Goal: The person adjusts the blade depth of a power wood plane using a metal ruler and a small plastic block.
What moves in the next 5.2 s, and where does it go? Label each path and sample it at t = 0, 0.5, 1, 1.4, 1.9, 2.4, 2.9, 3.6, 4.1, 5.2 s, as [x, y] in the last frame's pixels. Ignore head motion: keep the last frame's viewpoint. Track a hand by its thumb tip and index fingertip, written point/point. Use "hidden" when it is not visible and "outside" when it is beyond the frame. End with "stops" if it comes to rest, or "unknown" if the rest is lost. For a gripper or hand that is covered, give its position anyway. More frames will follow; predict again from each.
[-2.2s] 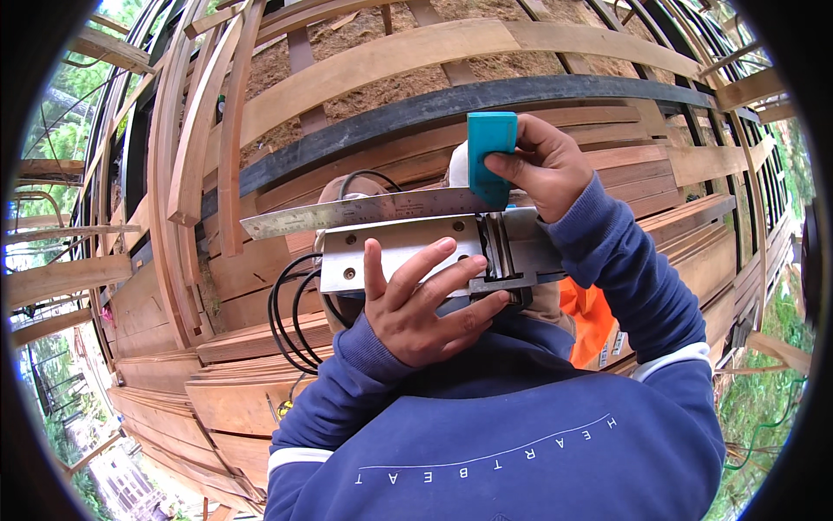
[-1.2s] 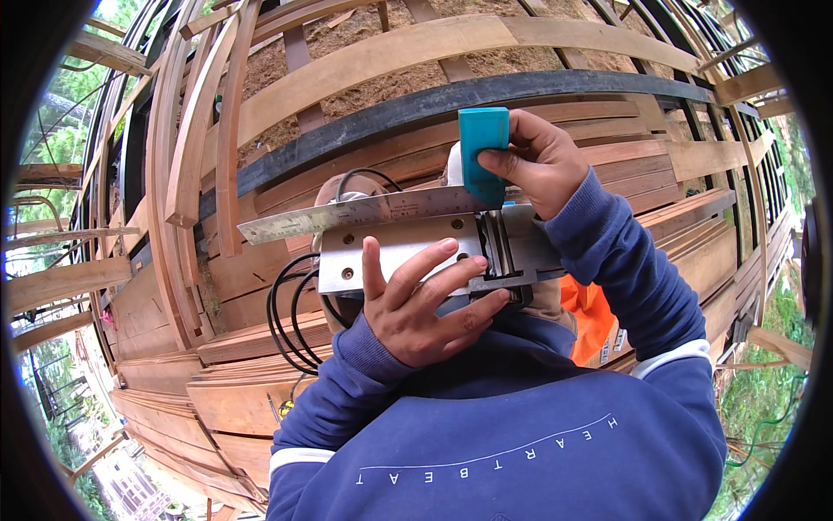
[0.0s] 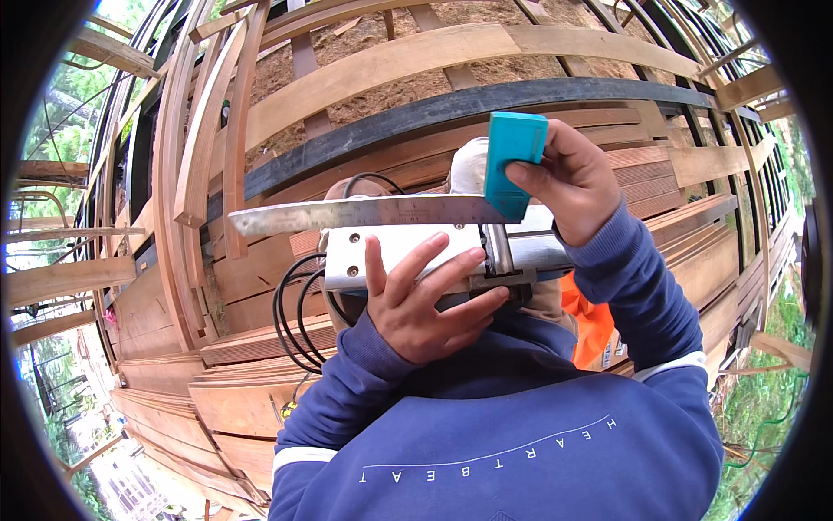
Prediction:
metal try square with teal handle: [429, 210] [427, 258] [425, 260] [425, 260] [424, 262] [425, 262] [429, 266] [431, 204] [427, 206] [424, 209]
right hand: [507, 172]/[507, 152] [499, 209]/[498, 187] [495, 211]/[492, 189] [495, 212]/[490, 190] [493, 213]/[490, 191] [494, 215]/[490, 193] [498, 226]/[492, 195] [495, 162]/[491, 142] [487, 166]/[485, 149] [483, 165]/[478, 147]

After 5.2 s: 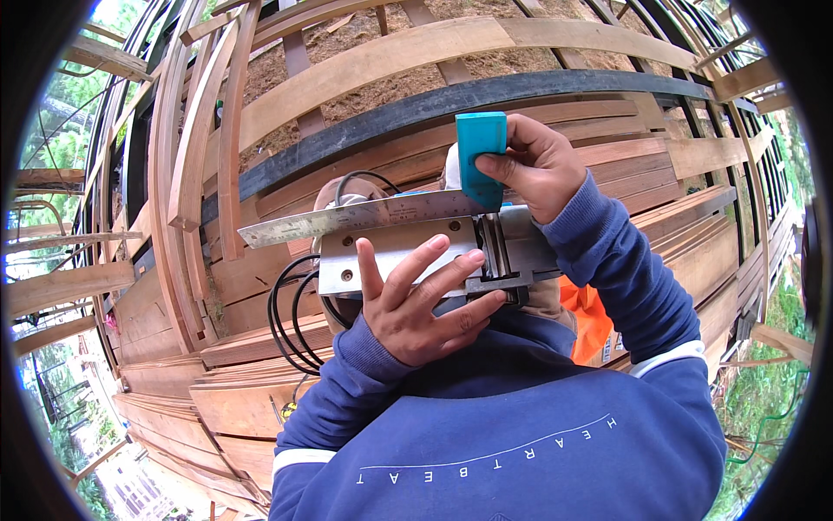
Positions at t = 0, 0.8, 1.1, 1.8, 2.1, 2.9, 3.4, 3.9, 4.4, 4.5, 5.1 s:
metal try square with teal handle: [416, 207] [417, 208] [417, 208] [421, 230] [418, 226] [417, 227] [417, 228] [414, 219] [409, 214] stops
right hand: [475, 161]/[470, 142] [478, 164]/[468, 140] [474, 164]/[472, 148] [485, 184]/[481, 162] [480, 182]/[475, 157] [478, 182]/[474, 162] [477, 187]/[477, 167] [468, 173]/[466, 156] [462, 163]/[457, 145] stops

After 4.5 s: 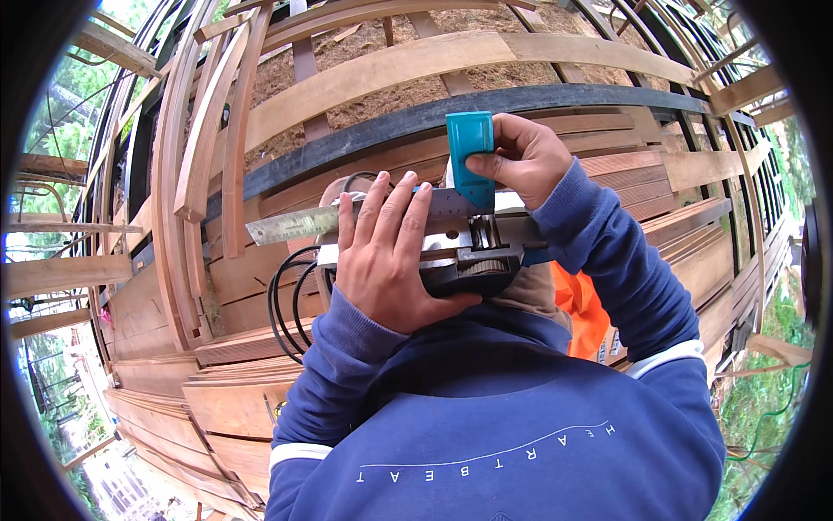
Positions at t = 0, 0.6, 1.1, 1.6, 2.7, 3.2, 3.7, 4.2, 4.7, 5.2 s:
metal try square with teal handle: [414, 208] [414, 207] [419, 215] [415, 226] [416, 232] [420, 237] [414, 232] [415, 234] [414, 172] [410, 187]
left hand: [473, 295]/[422, 187] [470, 296]/[426, 186] [473, 292]/[425, 182] [466, 291]/[440, 196] [472, 293]/[444, 202] [474, 297]/[450, 207] [473, 294]/[444, 203] [473, 297]/[444, 207] [474, 292]/[436, 216] [472, 297]/[442, 234]
right hand: [465, 160]/[460, 145] [468, 164]/[464, 146] [484, 164]/[481, 150] [473, 172]/[468, 158] [473, 181]/[466, 162] [476, 187]/[471, 168] [474, 180]/[469, 161] [473, 185]/[469, 164] [471, 131]/[466, 111] [463, 141]/[457, 122]

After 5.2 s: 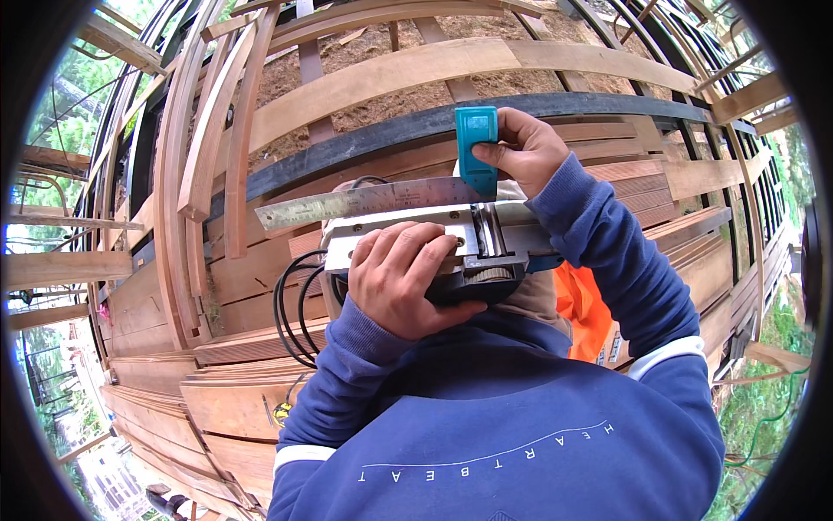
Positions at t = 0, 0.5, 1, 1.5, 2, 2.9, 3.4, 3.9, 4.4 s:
metal try square with teal handle: [418, 193] [416, 197] [416, 197] [417, 198] [417, 198] [418, 199] [427, 204] [423, 237] [424, 241]
right hand: [470, 149]/[465, 129] [468, 152]/[461, 132] [468, 153]/[462, 133] [467, 153]/[462, 132] [468, 153]/[462, 134] [469, 157]/[464, 138] [489, 161]/[485, 143] [489, 187]/[483, 166] [486, 191]/[480, 169]

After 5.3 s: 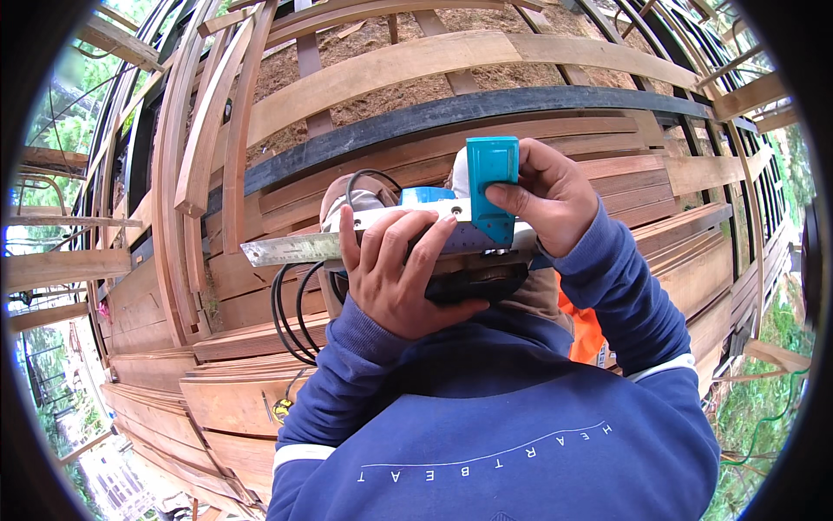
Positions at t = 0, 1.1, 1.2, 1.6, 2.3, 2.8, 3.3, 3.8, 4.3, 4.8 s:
metal try square with teal handle: [423, 238] [426, 193] [425, 193] [422, 196] [422, 196] [422, 196] [421, 197] [421, 199] [431, 221] [432, 232]
left hand: [480, 297]/[450, 215] [486, 305]/[459, 248] stops
right hand: [487, 192]/[481, 167] [483, 150]/[478, 132] stops

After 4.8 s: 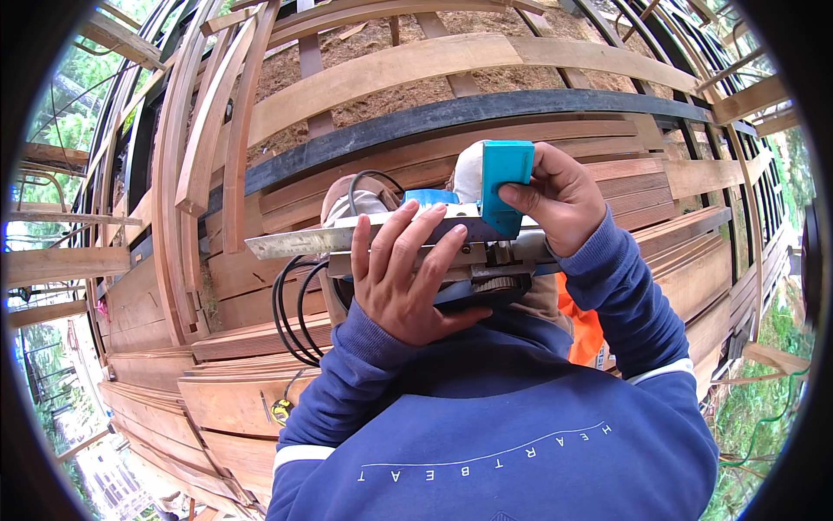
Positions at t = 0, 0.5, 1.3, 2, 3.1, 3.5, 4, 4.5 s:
metal try square with teal handle: [433, 232] [435, 244] [432, 245] [429, 245] [450, 182] [480, 155] stops
blue and silver electric wood planer: [445, 251] [445, 252] [445, 252] [444, 252] [451, 255] [456, 262] [457, 260] [463, 256]
left hand: [483, 308]/[460, 228] [483, 305]/[458, 228] [485, 305]/[457, 230] [484, 305]/[458, 228] [485, 320]/[459, 269] [476, 303]/[487, 269] [483, 311]/[504, 274] [482, 267]/[494, 248]
right hand: [499, 192]/[499, 171] [501, 200]/[498, 176] [499, 201]/[494, 176] [496, 200]/[490, 177] [557, 186]/[559, 161] [589, 194]/[593, 174] stops

